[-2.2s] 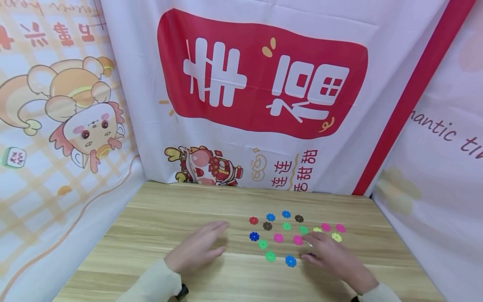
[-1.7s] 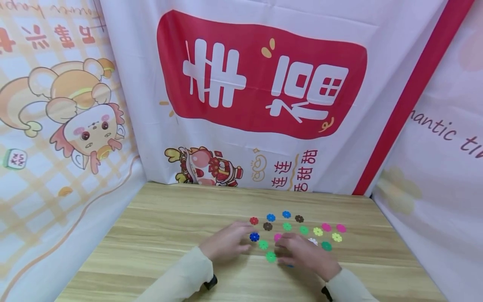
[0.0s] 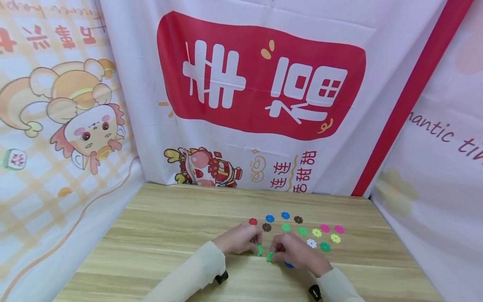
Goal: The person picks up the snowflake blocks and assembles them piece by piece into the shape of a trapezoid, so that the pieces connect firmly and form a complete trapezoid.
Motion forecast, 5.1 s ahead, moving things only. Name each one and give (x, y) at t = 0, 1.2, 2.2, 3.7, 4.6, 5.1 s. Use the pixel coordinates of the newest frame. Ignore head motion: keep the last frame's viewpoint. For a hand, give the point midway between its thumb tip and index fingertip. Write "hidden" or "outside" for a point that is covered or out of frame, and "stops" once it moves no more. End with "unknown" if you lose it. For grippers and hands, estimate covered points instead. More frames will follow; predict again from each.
light green snowflake block: (260, 250) (255, 251) (259, 253) (244, 258) (247, 255) (251, 253)
light green snowflake block: (270, 256) (266, 247) (264, 249) (250, 251) (253, 249) (255, 246)
dark blue snowflake block: (253, 238) (253, 238) (253, 238) (253, 238) (263, 242) (265, 245)
left hand: (256, 249) (251, 248) (254, 248) (246, 249) (247, 246) (251, 244)
right hand: (267, 256) (263, 249) (263, 251) (247, 236) (262, 240) (264, 245)

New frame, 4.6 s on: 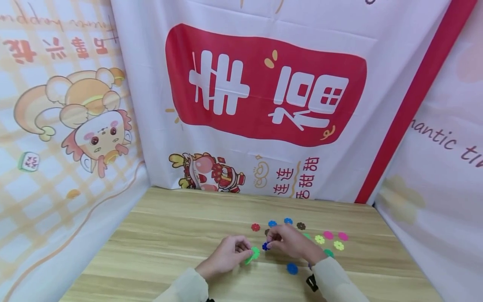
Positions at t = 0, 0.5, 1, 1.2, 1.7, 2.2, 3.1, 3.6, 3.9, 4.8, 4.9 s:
light green snowflake block: (249, 259) (253, 257) (254, 258) (256, 257) (258, 267) (258, 278) (256, 277) (258, 274) (258, 270) stops
light green snowflake block: (255, 253) (258, 250) (260, 252) (261, 251) (263, 259) (260, 268) (257, 269) (259, 266) stops
dark blue snowflake block: (266, 247) (268, 249) (267, 250) (268, 249) (268, 255) (266, 258) (264, 257) (266, 254) stops
light blue snowflake block: (292, 268) (292, 268) (292, 268) (292, 268) (292, 268) (292, 268) (295, 270) (285, 247) (279, 247) (271, 248) (270, 249)
left hand: (250, 251) (253, 249) (255, 249) (255, 250) (261, 252) (264, 258) (262, 258) (263, 254) stops
right hand: (264, 245) (266, 249) (266, 251) (265, 249) (267, 254) (270, 257) (288, 266) (282, 245) (276, 245) (268, 244) (267, 246)

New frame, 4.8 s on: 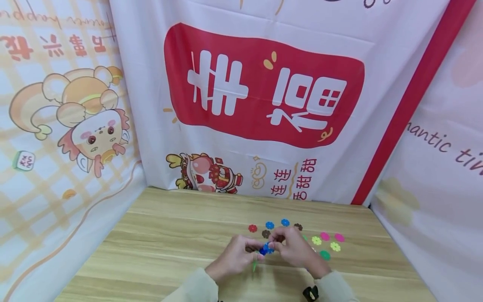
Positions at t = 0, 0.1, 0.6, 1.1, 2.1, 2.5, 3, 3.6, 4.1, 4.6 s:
light green snowflake block: (254, 268) (254, 270) (254, 276) (256, 275) (256, 273) (255, 269) (254, 268) (255, 269) (257, 272) (254, 279)
dark blue snowflake block: (263, 251) (262, 252) (259, 260) (257, 257) (256, 256) (256, 253) (255, 252) (255, 254) (256, 257) (253, 261)
light blue snowflake block: (268, 248) (268, 249) (264, 254) (261, 249) (259, 247) (259, 246) (258, 245) (258, 245) (259, 248) (254, 250)
red snowflake block: (253, 228) (253, 228) (253, 228) (253, 228) (258, 228) (265, 231) (265, 238) (265, 240) (265, 242) (261, 246)
left hand: (263, 252) (263, 254) (259, 252) (256, 247) (255, 246) (254, 244) (253, 242) (254, 244) (254, 246) (259, 246)
right hand: (265, 245) (264, 246) (259, 249) (253, 225) (254, 231) (260, 234) (262, 241) (261, 243) (259, 243) (256, 247)

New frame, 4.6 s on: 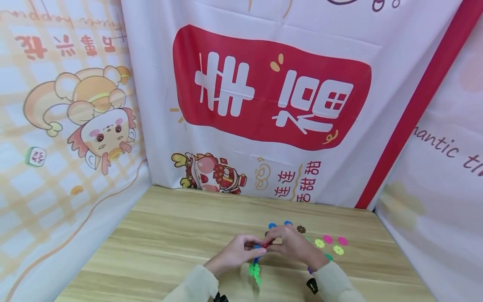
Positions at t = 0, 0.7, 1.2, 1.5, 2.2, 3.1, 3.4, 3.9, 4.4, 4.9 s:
light green snowflake block: (257, 279) (261, 278) (269, 286) (273, 293) (270, 290) (270, 287) (269, 285) (275, 288) stops
light green snowflake block: (254, 270) (257, 271) (262, 282) (266, 289) (263, 285) (263, 280) (262, 278) (267, 283) stops
dark blue snowflake block: (256, 261) (257, 263) (260, 274) (263, 280) (262, 276) (262, 272) (262, 270) (266, 275) stops
light blue snowflake block: (257, 250) (259, 257) (258, 266) (260, 272) (260, 269) stops
red snowflake block: (265, 246) (265, 248) (260, 253) (262, 260) (264, 257) (266, 255) (266, 253) (266, 257) stops
brown snowflake block: (267, 234) (267, 234) (268, 234) (268, 237) (271, 241) (273, 248) (272, 249) (271, 250) (268, 250) (265, 249)
left hand: (262, 246) (261, 247) (259, 253) (261, 261) (263, 257) (265, 255) (265, 255) (268, 251) (264, 249) (262, 247)
right hand: (259, 248) (267, 238) (264, 234) (265, 236) (269, 239) (271, 247) (268, 247) (266, 246) (274, 240) (274, 248)

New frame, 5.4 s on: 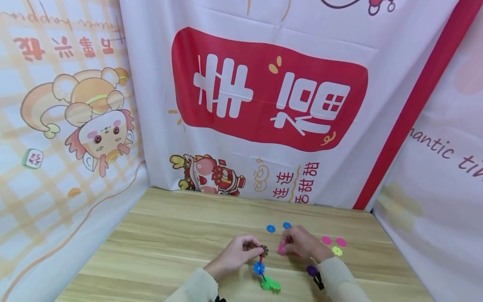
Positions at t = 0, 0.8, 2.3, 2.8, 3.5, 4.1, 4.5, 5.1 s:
light green snowflake block: (275, 286) (273, 286) (268, 289) (267, 288) (267, 287) (268, 280) (267, 273) (260, 274)
light green snowflake block: (266, 284) (265, 283) (260, 286) (259, 285) (259, 285) (260, 277) (261, 270) (254, 272)
dark blue snowflake block: (263, 276) (261, 275) (256, 278) (255, 277) (255, 276) (255, 270) (256, 266) (250, 265)
light blue snowflake block: (259, 268) (257, 267) (252, 270) (251, 270) (251, 269) (251, 265) (251, 261) (247, 260)
red snowflake block: (261, 259) (259, 257) (252, 262) hidden hidden (251, 258) stops
brown snowflake block: (263, 251) (261, 249) (255, 257) (253, 258) (253, 258) hidden hidden hidden
pink snowflake block: (281, 249) (271, 242) (263, 247) (260, 246) (260, 246) (260, 242) stops
light blue snowflake block: (271, 228) (271, 228) (271, 228) (271, 228) (269, 232) (268, 236) (269, 237) (264, 239)
right hand: (277, 249) (268, 243) (261, 245) (267, 229) (266, 231) (267, 233) (267, 235) (262, 237)

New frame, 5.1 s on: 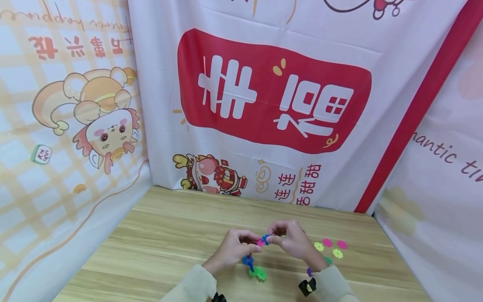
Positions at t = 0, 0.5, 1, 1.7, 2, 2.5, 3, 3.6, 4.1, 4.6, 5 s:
light green snowflake block: (261, 274) (274, 270) (275, 265) (274, 260) (276, 262) (276, 268) (274, 272) (272, 276) (275, 283) (272, 287) (277, 280)
light green snowflake block: (254, 272) (267, 269) (269, 266) (268, 262) (269, 264) (269, 270) (267, 274) (265, 278) (267, 284) (263, 288) (269, 281)
dark blue snowflake block: (251, 265) (260, 266) (261, 265) (262, 261) (263, 263) (263, 268) (260, 271) (258, 273) (260, 279) (257, 282) (262, 278)
light blue snowflake block: (248, 260) (255, 263) (255, 261) (255, 258) (256, 261) (256, 265) (254, 267) (252, 270) (253, 274) (250, 277) (256, 276)
red snowflake block: (250, 255) (254, 255) (253, 254) (252, 251) (252, 253) (253, 258) (252, 259) (250, 262) (251, 265) stops
brown snowflake block: hidden (254, 250) (250, 249) (249, 245) (249, 247) (250, 250) (249, 252) (247, 254) (248, 256) stops
pink snowflake block: (260, 242) (257, 244) (254, 243) (251, 238) (252, 239) (253, 243) (252, 243) (251, 245) (252, 247) (251, 249) hidden
light blue snowflake block: (266, 239) (263, 238) (258, 236) (254, 232) (255, 233) (256, 235) (256, 236) (255, 237) (256, 240) stops
light green snowflake block: (288, 241) (288, 241) (288, 241) (287, 239) (286, 246) (276, 236) (264, 233) (263, 235) (263, 238) stops
left hand: (258, 243) (259, 236) (255, 234) (250, 229) (251, 230) (252, 233) (252, 233) (251, 235) (251, 238) (253, 240) (258, 239)
right hand: (263, 237) (257, 235) (273, 232) (283, 239) (284, 243) (275, 237) (263, 234) (259, 235) (261, 236) (260, 240) (260, 242)

